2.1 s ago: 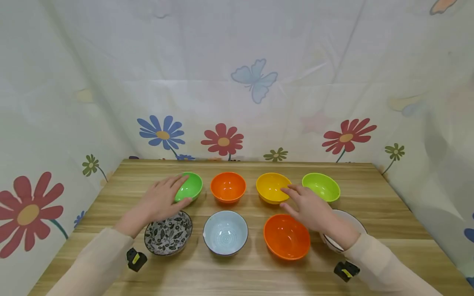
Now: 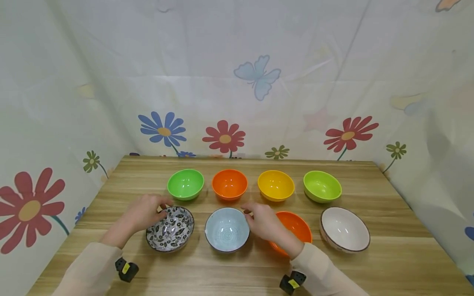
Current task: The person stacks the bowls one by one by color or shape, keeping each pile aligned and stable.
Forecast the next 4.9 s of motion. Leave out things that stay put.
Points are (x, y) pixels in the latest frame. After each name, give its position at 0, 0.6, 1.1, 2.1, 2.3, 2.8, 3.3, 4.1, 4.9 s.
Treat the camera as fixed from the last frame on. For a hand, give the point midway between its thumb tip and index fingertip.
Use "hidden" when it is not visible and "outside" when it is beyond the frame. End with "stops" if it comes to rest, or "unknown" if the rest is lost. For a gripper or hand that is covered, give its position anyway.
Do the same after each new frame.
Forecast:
black-and-white floral bowl: (170, 229) (170, 228) (170, 229) (169, 225) (171, 221) (180, 216) (198, 214) (219, 220) (224, 225)
left hand: (176, 208) (175, 208) (174, 209) (173, 204) (174, 200) (184, 193) (200, 191) (219, 197) (225, 202)

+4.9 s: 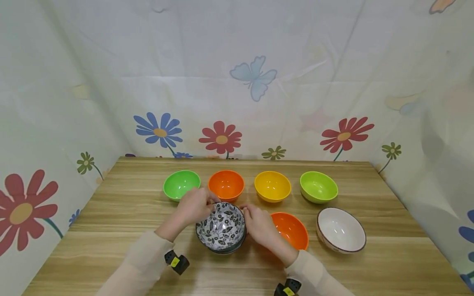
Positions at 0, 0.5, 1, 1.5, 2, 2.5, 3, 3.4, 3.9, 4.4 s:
left hand: (221, 203) (223, 205) (224, 206) (224, 207) (225, 207) (220, 202) (207, 203) (208, 209) (210, 213) (211, 213)

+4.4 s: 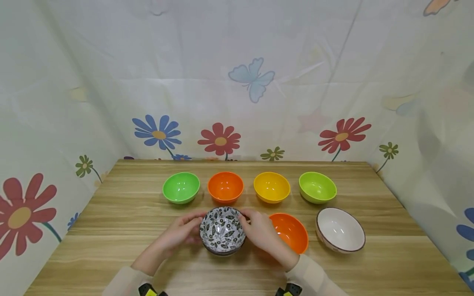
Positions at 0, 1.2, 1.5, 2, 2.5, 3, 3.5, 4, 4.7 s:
right hand: (241, 212) (240, 210) (241, 210) (242, 212) (249, 218) (259, 218) (269, 216) (281, 211) (290, 210)

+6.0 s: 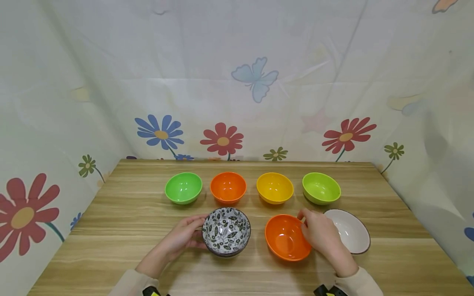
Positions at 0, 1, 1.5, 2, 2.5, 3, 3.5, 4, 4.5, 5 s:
large orange bowl: (288, 238) (287, 238) (286, 236) (284, 232) (282, 229) (277, 223) (270, 216) (261, 212) (250, 213) (238, 219)
right hand: (302, 219) (302, 219) (300, 216) (297, 213) (294, 209) (289, 201) (281, 193) (272, 189) (261, 190) (253, 195)

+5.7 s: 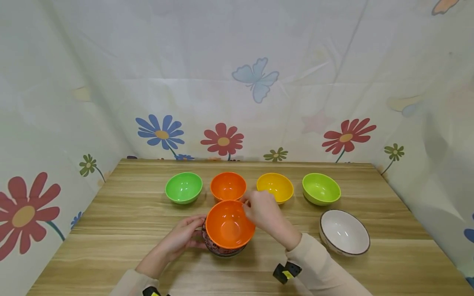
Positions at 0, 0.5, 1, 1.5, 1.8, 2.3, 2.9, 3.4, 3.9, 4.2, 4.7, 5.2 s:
right hand: (246, 202) (242, 205) (240, 206) (241, 206) (240, 206) (239, 206) (237, 205) (238, 206) (245, 208) (254, 212) (267, 214) (293, 213)

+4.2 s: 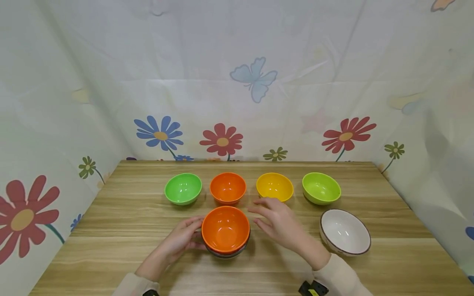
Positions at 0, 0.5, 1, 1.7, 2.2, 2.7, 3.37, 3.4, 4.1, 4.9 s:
right hand: (254, 213) (266, 215) (293, 213) (320, 211) (338, 212) (347, 214) (356, 217) stops

